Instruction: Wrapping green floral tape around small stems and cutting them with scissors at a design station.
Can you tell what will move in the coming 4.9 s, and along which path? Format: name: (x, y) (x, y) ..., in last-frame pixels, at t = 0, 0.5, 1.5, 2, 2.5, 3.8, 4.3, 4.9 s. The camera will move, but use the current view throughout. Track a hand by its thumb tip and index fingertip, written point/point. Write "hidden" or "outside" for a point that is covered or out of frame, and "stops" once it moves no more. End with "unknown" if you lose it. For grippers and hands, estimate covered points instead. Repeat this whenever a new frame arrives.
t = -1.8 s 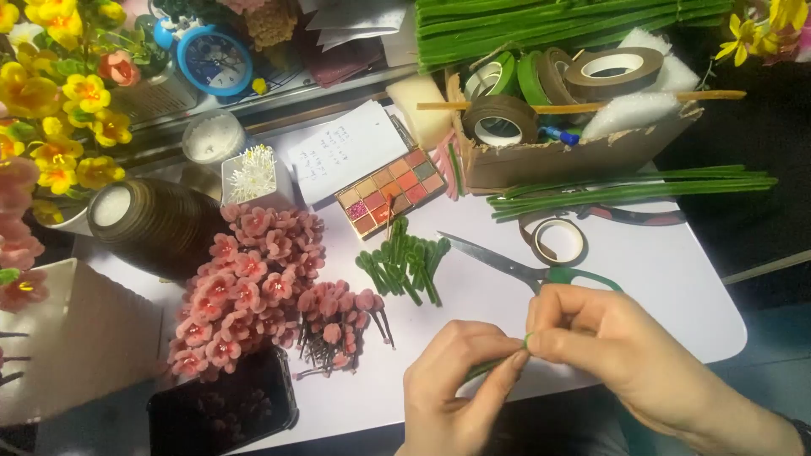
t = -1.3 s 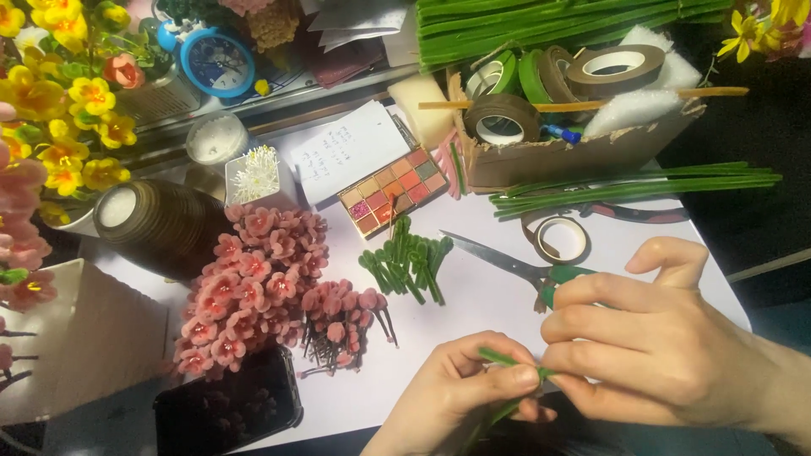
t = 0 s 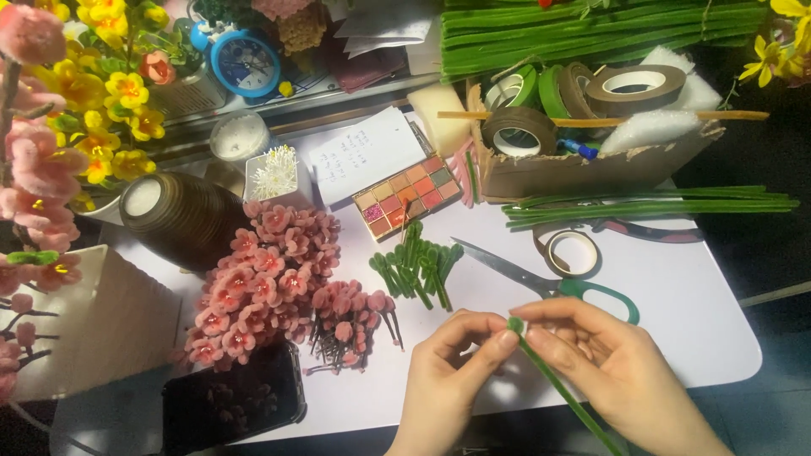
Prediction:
green-handled scissors: (551, 288) (551, 288) (587, 348) (540, 390) hidden (557, 326) (532, 299) (513, 283)
long green pipe cleaner: (564, 393) (504, 331) (526, 201) (548, 250) (592, 273) (611, 231) stops
short looped green pipe cleaner piece: hidden hidden hidden hidden hidden (459, 318) (459, 301) (480, 344)
left hand: (509, 336)/(510, 334) (493, 328)/(492, 326) (420, 302)/(416, 285) (460, 297)/(451, 280) (487, 323)/(476, 312) (459, 301)/(451, 293) (459, 309)/(454, 293) (500, 348)/(492, 338)
right hand: (529, 342)/(514, 329) (511, 352)/(506, 342) (609, 387)/(588, 382) (548, 398)/(536, 411) unknown

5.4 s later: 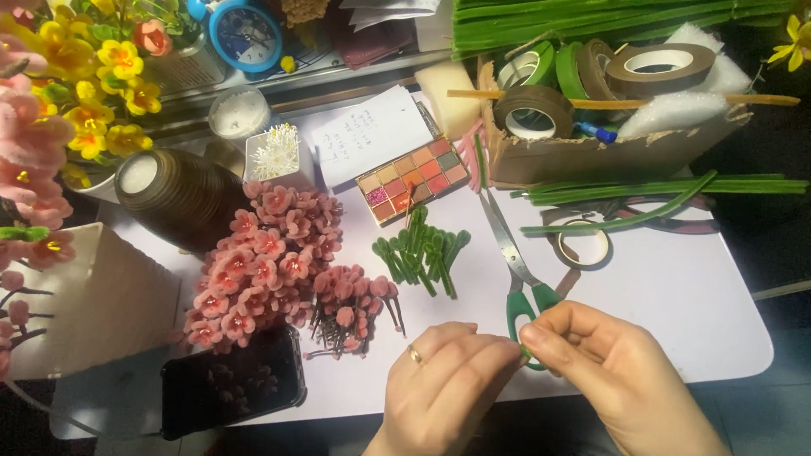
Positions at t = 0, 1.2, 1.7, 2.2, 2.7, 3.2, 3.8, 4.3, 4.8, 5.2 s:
long green pipe cleaner: (630, 223) (630, 223) (630, 223) (630, 223) (630, 223) (630, 223) (630, 223) (630, 223) (667, 223) (690, 281)
short looped green pipe cleaner piece: (523, 353) (514, 339) (503, 342) (524, 330) (523, 343) (520, 345) (513, 317) (471, 272) stops
left hand: (512, 356)/(514, 350) (506, 342)/(512, 340) (507, 346)/(510, 345) (520, 350)/(527, 355) (517, 361)/(522, 365) (513, 365)/(519, 371) (501, 358)/(513, 366) (475, 368)/(473, 376) (509, 323)/(511, 301) (531, 304)/(515, 318)
right hand: (531, 334)/(531, 353) (529, 339)/(528, 352) (530, 343)/(526, 348) (534, 327)/(526, 321) (527, 334)/(528, 345) (528, 328)/(528, 344) (526, 294)/(521, 299) (550, 228)/(541, 233) (545, 243)/(546, 225) (565, 309)/(555, 294)

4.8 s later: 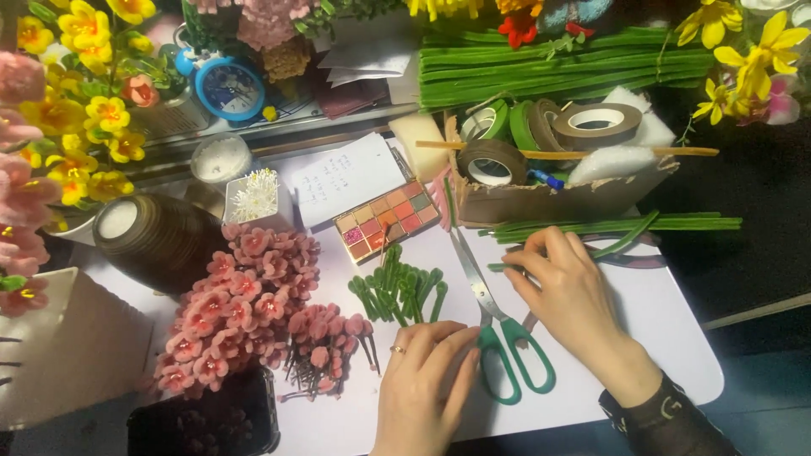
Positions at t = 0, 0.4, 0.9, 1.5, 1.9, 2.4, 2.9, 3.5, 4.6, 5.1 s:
long green pipe cleaner: (598, 255) (596, 306) (542, 384) (552, 325) (474, 262) (547, 326) (529, 365) (483, 382) (465, 392) (457, 393)
left hand: (473, 350)/(474, 328) (489, 330)/(478, 344) (438, 359)/(445, 383) (463, 344)/(534, 422) (483, 340)/(502, 340) (487, 378)/(505, 377) (463, 357)/(486, 354) (439, 331)/(456, 338) (471, 351)/(458, 332) (462, 343)/(465, 330)
right hand: (507, 273)/(508, 256) (518, 334)/(509, 320) (531, 354)/(528, 318) (500, 433)/(494, 412) (504, 403)/(498, 375) (521, 349)/(511, 344) (504, 353)/(491, 337) (463, 359)/(463, 342) (474, 368)/(478, 376) (476, 363)/(480, 368)

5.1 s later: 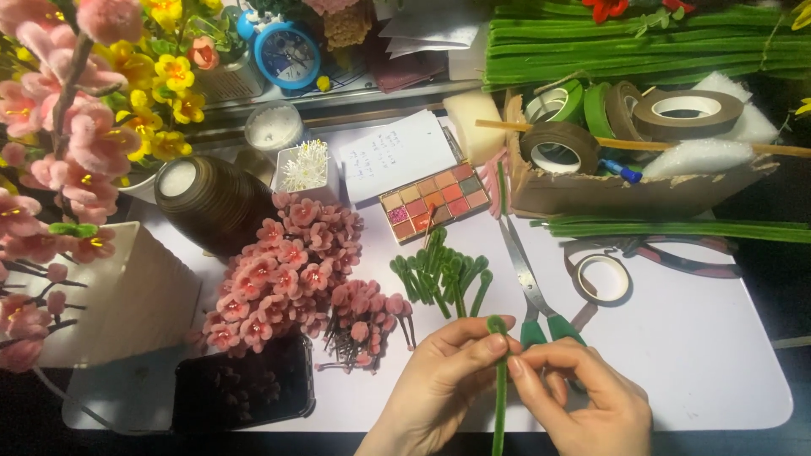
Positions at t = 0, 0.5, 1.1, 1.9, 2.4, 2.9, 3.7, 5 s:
long green pipe cleaner: (501, 393) (513, 373) (512, 411) (506, 410) (501, 404) (512, 407) (477, 401) (505, 408)
left hand: (500, 339)/(504, 327) (510, 361)/(500, 335) (517, 375)/(517, 370) (512, 367)/(518, 359) (514, 355)/(535, 342) (517, 374)/(523, 350) (513, 352)/(507, 336) (515, 384)/(526, 394)
right hand: (515, 362)/(519, 367) (539, 348)/(522, 347) (537, 355)/(538, 367) (524, 374)/(528, 377) (525, 369)/(521, 358) (522, 375)/(524, 373) (514, 373)/(524, 378) (536, 364)/(540, 382)

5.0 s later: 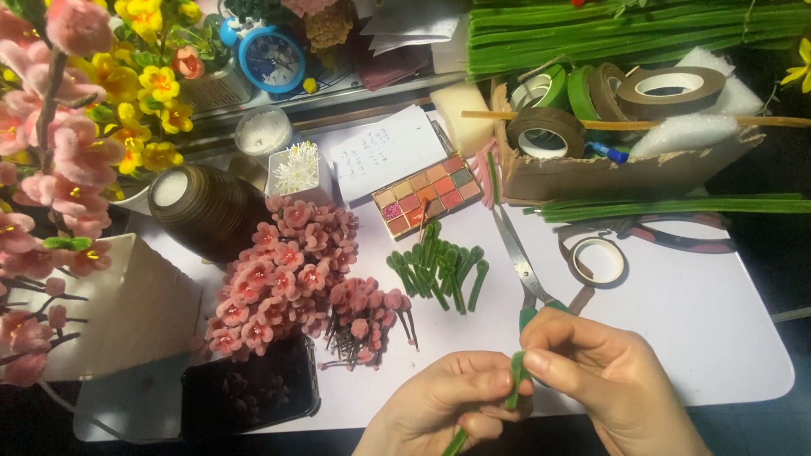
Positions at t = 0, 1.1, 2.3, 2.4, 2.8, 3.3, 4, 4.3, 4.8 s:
long green pipe cleaner: (501, 403) (503, 394) (535, 429) (537, 435) (514, 381) (506, 372) (500, 380) (504, 363) (541, 376)
left hand: (510, 379)/(522, 388) (517, 379)/(503, 382) (538, 416)/(527, 419) (540, 422)/(530, 423) (535, 394)/(526, 392) (527, 381)/(523, 381) (529, 385)/(526, 377) (517, 368)/(516, 367) (520, 385)/(519, 383)
right hand: (529, 357)/(535, 375) (531, 358)/(539, 374) (590, 392)/(567, 397) (585, 408)/(571, 403) (543, 380)/(557, 388) (536, 368)/(540, 368) (535, 365)/(561, 389) (499, 424)/(486, 365) (550, 382)/(539, 364)

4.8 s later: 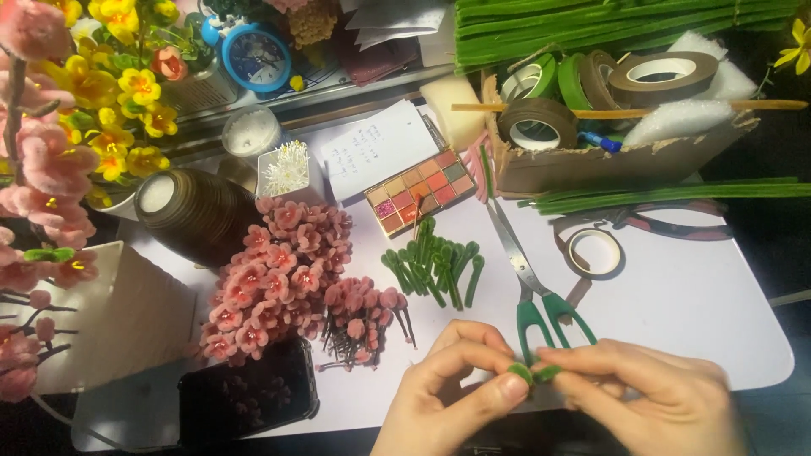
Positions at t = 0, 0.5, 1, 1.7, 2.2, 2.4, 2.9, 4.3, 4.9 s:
long green pipe cleaner: (542, 374) (593, 290) (606, 289) (526, 438) (537, 433) (531, 442) (519, 434) (537, 419) (549, 400)
left hand: (521, 384)/(520, 382) (543, 387)/(539, 354) (528, 363)/(527, 367) (526, 405)/(538, 391) (550, 417)/(521, 372) (551, 412)/(535, 393) (542, 409)/(539, 390) (549, 423)/(540, 402) (544, 432)/(544, 403)
right hand: (552, 379)/(540, 360) (567, 351)/(566, 330) (544, 348)/(560, 326) (555, 447)/(527, 409) (556, 386)/(551, 381) (557, 380)/(562, 394) (547, 371)/(565, 397) (558, 392)/(544, 387) (568, 383)/(550, 385)

